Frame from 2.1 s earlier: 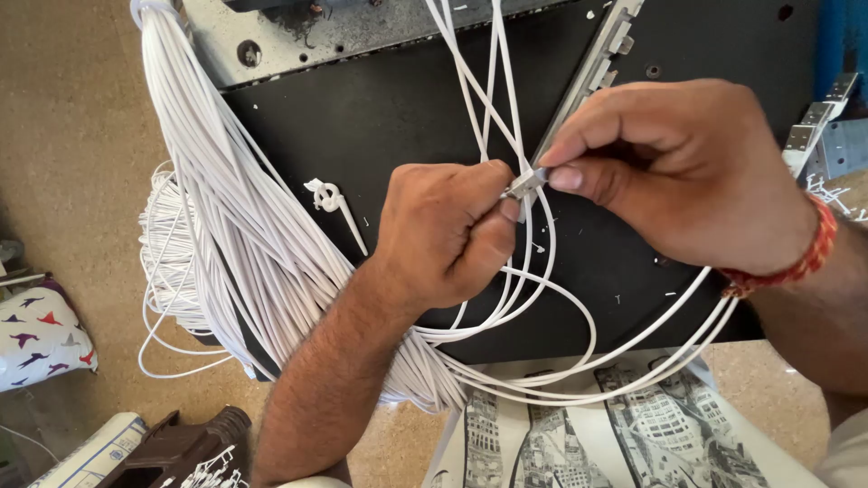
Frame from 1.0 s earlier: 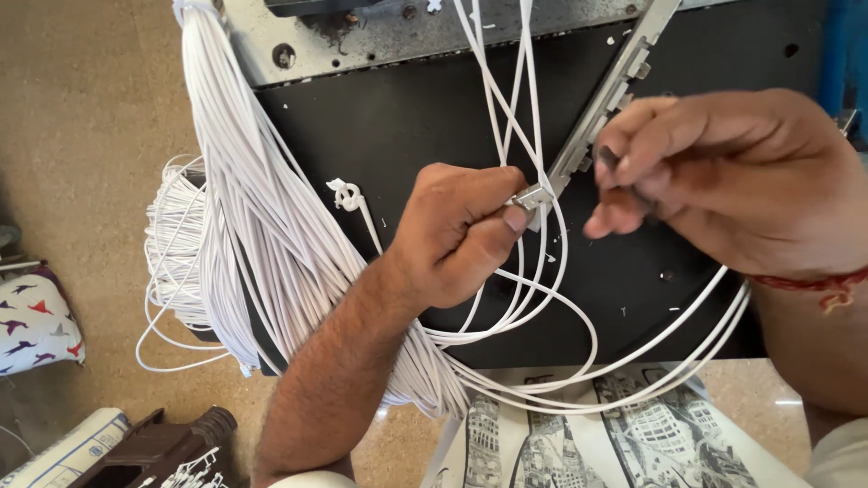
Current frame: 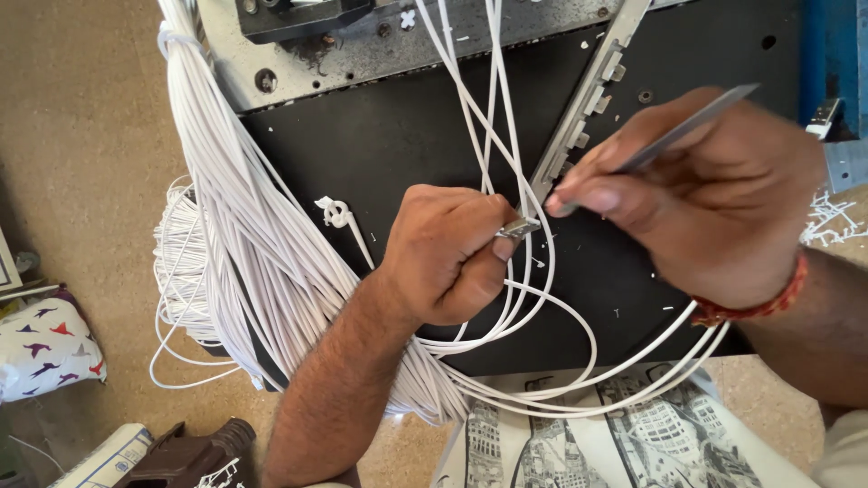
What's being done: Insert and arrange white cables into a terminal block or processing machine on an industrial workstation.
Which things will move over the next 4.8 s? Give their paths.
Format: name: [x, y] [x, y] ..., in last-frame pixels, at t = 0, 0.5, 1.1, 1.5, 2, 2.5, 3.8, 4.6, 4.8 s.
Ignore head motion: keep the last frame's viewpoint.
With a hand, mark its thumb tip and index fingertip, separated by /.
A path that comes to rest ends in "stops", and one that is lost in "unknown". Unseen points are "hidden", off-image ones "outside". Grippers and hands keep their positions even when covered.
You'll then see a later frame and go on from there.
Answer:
thin flat metal blade: [654, 149] [625, 167] [600, 152] [589, 171] [602, 160] [571, 193] [622, 264] [637, 233] [608, 212]
white cable with USB plug: [519, 228] [524, 231] [517, 220] [503, 210] [518, 225] [537, 193] [514, 221] [542, 220] [525, 200]
left hand: [504, 244]/[495, 241] [500, 247]/[488, 252] [499, 234]/[469, 252] [493, 224]/[467, 242] [513, 239]/[523, 248] [534, 210]/[501, 239] [513, 183]/[509, 173] [529, 203]/[540, 173] [503, 200]/[518, 165]
right hand: [606, 189]/[617, 156] [586, 198]/[589, 175] [576, 186]/[574, 178] [561, 193]/[568, 188] [578, 200]/[569, 186] [592, 192]/[610, 188] [569, 271]/[579, 225] [572, 249]/[586, 227] [549, 224]/[560, 209]

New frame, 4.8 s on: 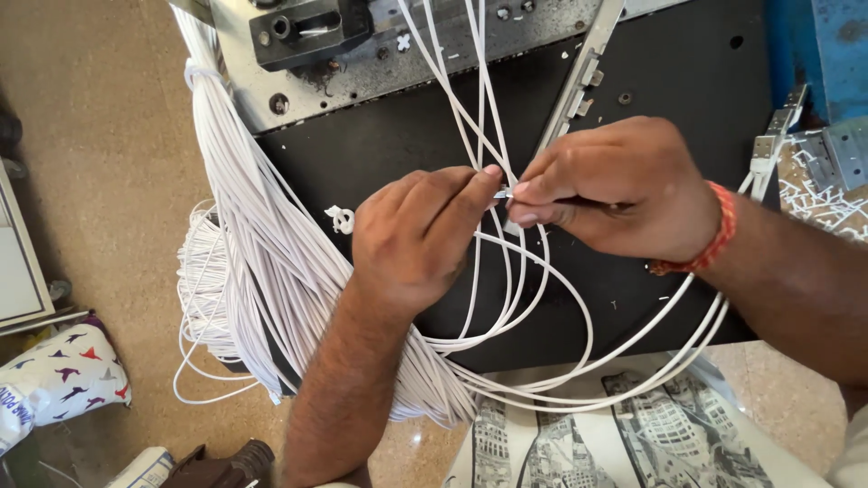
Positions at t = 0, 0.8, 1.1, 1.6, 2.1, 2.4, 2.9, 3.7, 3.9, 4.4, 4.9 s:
thin flat metal blade: [576, 202] [554, 164] [572, 107] [599, 25] [626, 181] [596, 249] [554, 244] [538, 239] [537, 226] [607, 213] [591, 257]
white cable with USB plug: [500, 195] [509, 159] [488, 123] [475, 137] [518, 213] [517, 227] [522, 239] [514, 237] [520, 224] [514, 241] [509, 241]
left hand: [482, 197]/[491, 164] [500, 167]/[503, 143] [477, 142]/[495, 124] [464, 156]/[495, 132] [514, 216]/[512, 198] [517, 226]/[509, 215] [522, 239]/[514, 227] [514, 233]/[503, 227] [520, 225]/[509, 214] [519, 240]/[501, 232] [507, 233]/[493, 232]
right hand: [525, 217]/[533, 201] [534, 173]/[551, 153] outside [617, 20]/[617, 9] [591, 197]/[580, 173] [592, 254]/[594, 230] [574, 272]/[592, 247] [557, 268]/[569, 249] [545, 238]/[565, 240] [576, 240]/[567, 228] [622, 282]/[651, 261]

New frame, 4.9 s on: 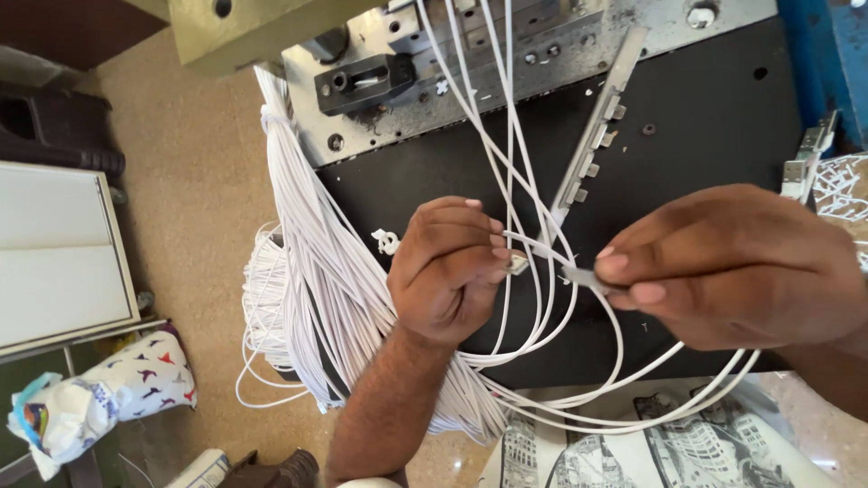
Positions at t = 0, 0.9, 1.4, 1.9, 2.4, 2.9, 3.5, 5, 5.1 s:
thin flat metal blade: [589, 278] [559, 287] [554, 276] [607, 240] [611, 201] [653, 240] [576, 285] [725, 317] [689, 301]
white cable with USB plug: [515, 263] [528, 275] [527, 272] [523, 265] [528, 234] [540, 272] [534, 270] [513, 214] [516, 210]
left hand: [514, 256]/[500, 255] [528, 264]/[512, 268] [535, 278]/[514, 266] [533, 265]/[506, 256] [541, 245]/[521, 224] [538, 243]/[530, 239] [538, 252]/[529, 236] [513, 210]/[502, 198] [525, 213]/[506, 195]
right hand: [620, 301]/[643, 281] [581, 302]/[601, 294] [576, 302]/[591, 292] [587, 258]/[579, 247] [612, 204]/[601, 190] [648, 251]/[653, 220] [596, 302]/[612, 286] [787, 291]/[789, 278] [756, 236]/[756, 226]

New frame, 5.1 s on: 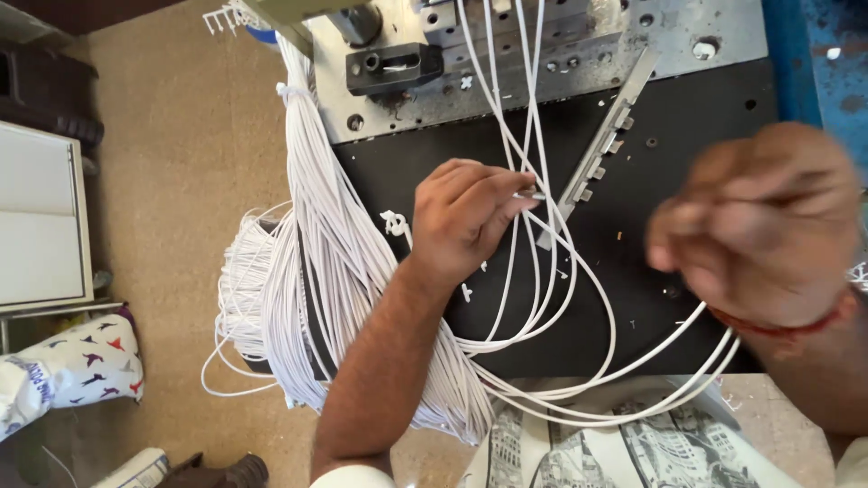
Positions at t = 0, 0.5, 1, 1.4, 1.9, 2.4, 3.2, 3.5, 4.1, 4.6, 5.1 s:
thin flat metal blade: [684, 262] [583, 232] [619, 219] [633, 214] [584, 223] [579, 218] [564, 225] [567, 254] [591, 256] [579, 236] [582, 228]
white cable with USB plug: [530, 195] [534, 241] [531, 231] [535, 222] [534, 219] [541, 214] [545, 223] [538, 214] [549, 236] [553, 228] [561, 226]
left hand: [538, 199]/[524, 181] [551, 231]/[549, 196] [541, 225]/[544, 192] [537, 209]/[524, 193] [524, 205]/[520, 190] [534, 191]/[524, 199] [549, 211]/[537, 187] [541, 212]/[541, 166] [555, 210]/[541, 207] [547, 214]/[548, 202] [556, 213]/[550, 202]
right hand: [741, 211]/[742, 197] [601, 239]/[603, 215] [608, 231]/[593, 215] [619, 218]/[628, 184] [616, 230]/[623, 221] [608, 253]/[611, 234] [575, 241]/[586, 212] [581, 264]/[578, 233] [630, 262]/[604, 237] [621, 254]/[609, 234] [618, 239]/[605, 222]

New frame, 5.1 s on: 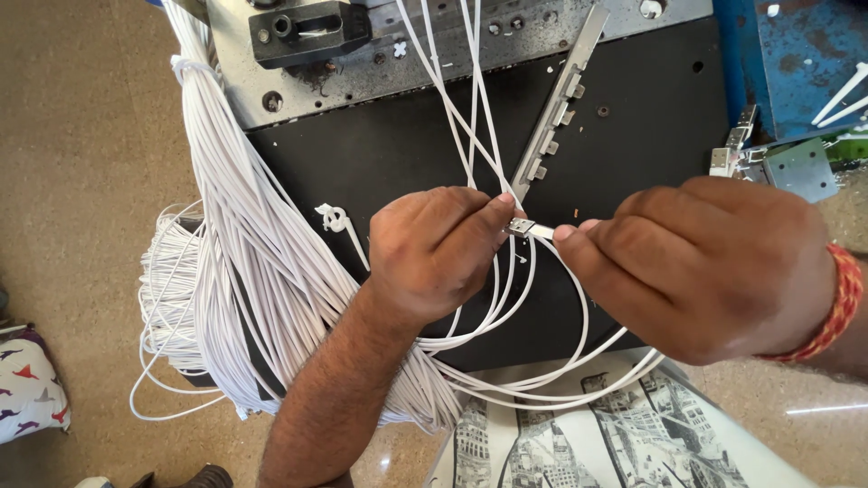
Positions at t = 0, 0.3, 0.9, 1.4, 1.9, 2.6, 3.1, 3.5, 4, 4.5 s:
thin flat metal blade: [545, 232] [551, 244] [546, 248] [545, 252] [538, 242] [515, 240] [520, 227] [535, 242] [567, 189] [566, 127]
white cable with USB plug: [521, 226] [527, 243] [528, 247] [522, 254] [477, 242] [482, 234] [500, 232] [517, 242] [466, 232] [476, 225]
left hand: [514, 210]/[508, 199] [526, 221]/[513, 222] [518, 227]/[516, 223] [511, 230]/[491, 252] [480, 208]/[467, 210] [485, 220]/[468, 209] [512, 241]/[493, 214] [512, 239]/[505, 223] [456, 204]/[469, 196] [471, 205]/[475, 192]
right hand: [585, 244]/[572, 226] [619, 263]/[582, 235] [599, 261]/[573, 237] [548, 239]/[568, 240] [557, 238]/[570, 229] [559, 255]/[539, 229] [568, 228]/[554, 217] [548, 258]/[556, 242] [590, 204]/[597, 194] [572, 138]/[589, 131]

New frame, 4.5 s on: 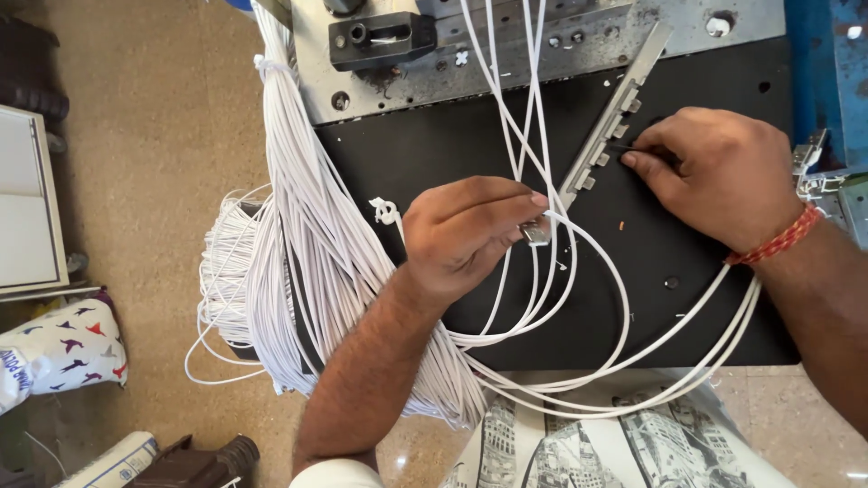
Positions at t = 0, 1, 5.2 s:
thin flat metal blade: [623, 148] [627, 143] [653, 283]
white cable with USB plug: [534, 232] [495, 222] [728, 363]
bunch of three white USB cables: [684, 358] [684, 358] [790, 383]
left hand: [530, 213]/[537, 201] [518, 222]/[556, 156] [651, 393]/[668, 373]

